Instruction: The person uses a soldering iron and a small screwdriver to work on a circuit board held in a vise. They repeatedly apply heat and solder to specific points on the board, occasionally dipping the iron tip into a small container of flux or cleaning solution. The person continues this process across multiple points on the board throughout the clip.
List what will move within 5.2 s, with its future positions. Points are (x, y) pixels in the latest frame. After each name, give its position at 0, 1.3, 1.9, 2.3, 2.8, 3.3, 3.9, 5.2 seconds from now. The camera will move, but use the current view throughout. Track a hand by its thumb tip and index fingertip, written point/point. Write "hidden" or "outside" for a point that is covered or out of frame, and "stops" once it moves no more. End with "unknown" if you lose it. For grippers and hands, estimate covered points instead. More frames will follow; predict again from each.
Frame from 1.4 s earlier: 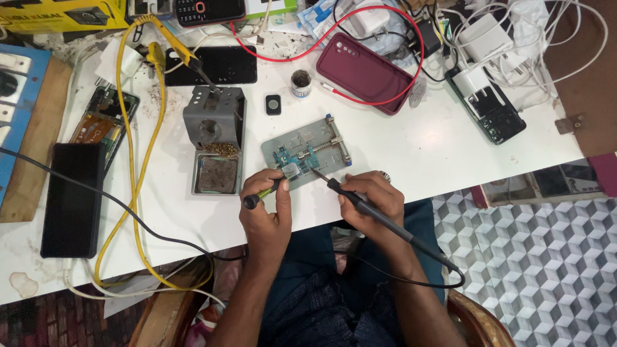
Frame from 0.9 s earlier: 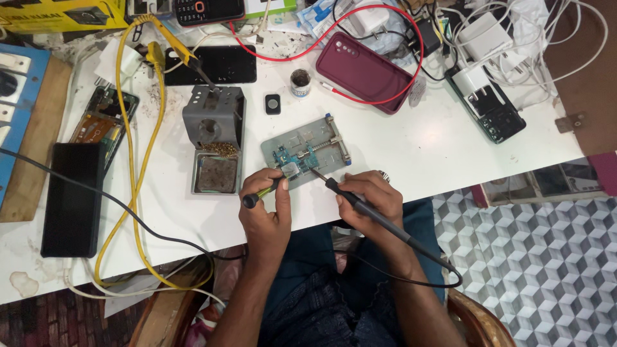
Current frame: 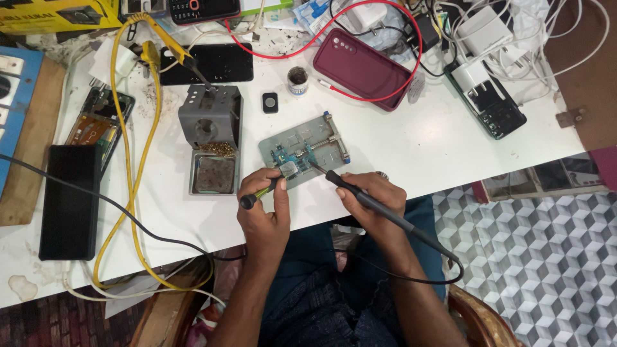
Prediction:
gray and black soldering iron: (384, 211) (369, 227) stops
right hand: (338, 189)/(346, 177) (334, 202)/(333, 190) (335, 199)/(336, 189) (335, 199)/(335, 190) (337, 199)/(340, 187) (340, 203)/(341, 192) stops

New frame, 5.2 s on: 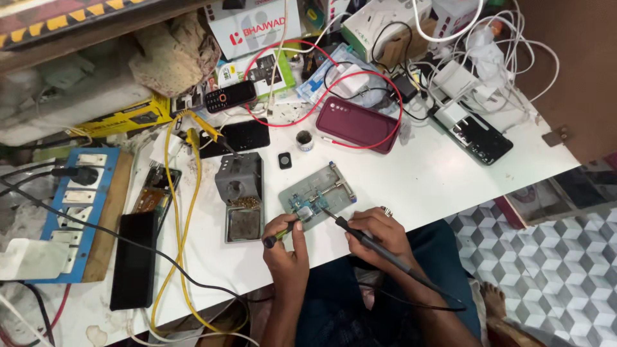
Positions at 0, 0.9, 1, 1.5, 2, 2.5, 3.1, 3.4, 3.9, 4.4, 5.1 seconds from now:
gray and black soldering iron: (384, 253) (384, 247) (384, 247) (384, 247) (383, 248) (384, 248) (385, 247) (384, 247) (387, 248) (381, 246) (372, 245)
left hand: (299, 225)/(286, 223) (299, 225)/(285, 222) (298, 225)/(284, 222) (298, 226)/(285, 222) (298, 225)/(284, 222) (298, 225)/(284, 221) (298, 228)/(286, 224) (298, 225)/(285, 221) (300, 225)/(287, 222) (294, 219)/(282, 220) (291, 209)/(282, 208)
right hand: (349, 235)/(352, 222) (349, 228)/(355, 219) (349, 227)/(355, 218) (349, 228)/(353, 219) (349, 229)/(353, 220) (349, 228)/(353, 219) (351, 230)/(356, 220) (347, 230)/(352, 218) (348, 230)/(355, 218) (344, 229)/(351, 219) (341, 225)/(343, 218)

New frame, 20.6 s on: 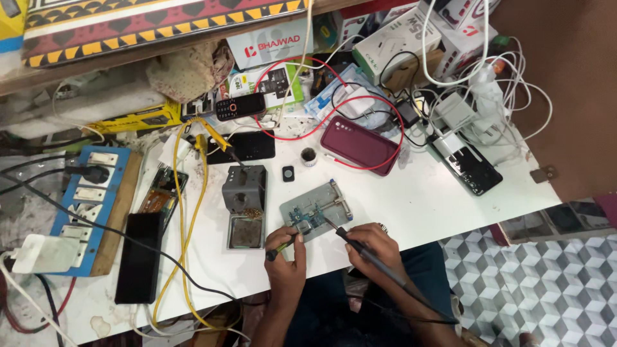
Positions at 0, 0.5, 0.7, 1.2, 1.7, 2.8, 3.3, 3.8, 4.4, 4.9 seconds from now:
gray and black soldering iron: (382, 267) (398, 244) (395, 249) (391, 254) (389, 257) (385, 261) stops
right hand: (347, 247)/(351, 235) (357, 234)/(360, 228) (354, 238)/(356, 230) (352, 242)/(354, 234) (352, 245)/(350, 234) (349, 247)/(349, 238) stops

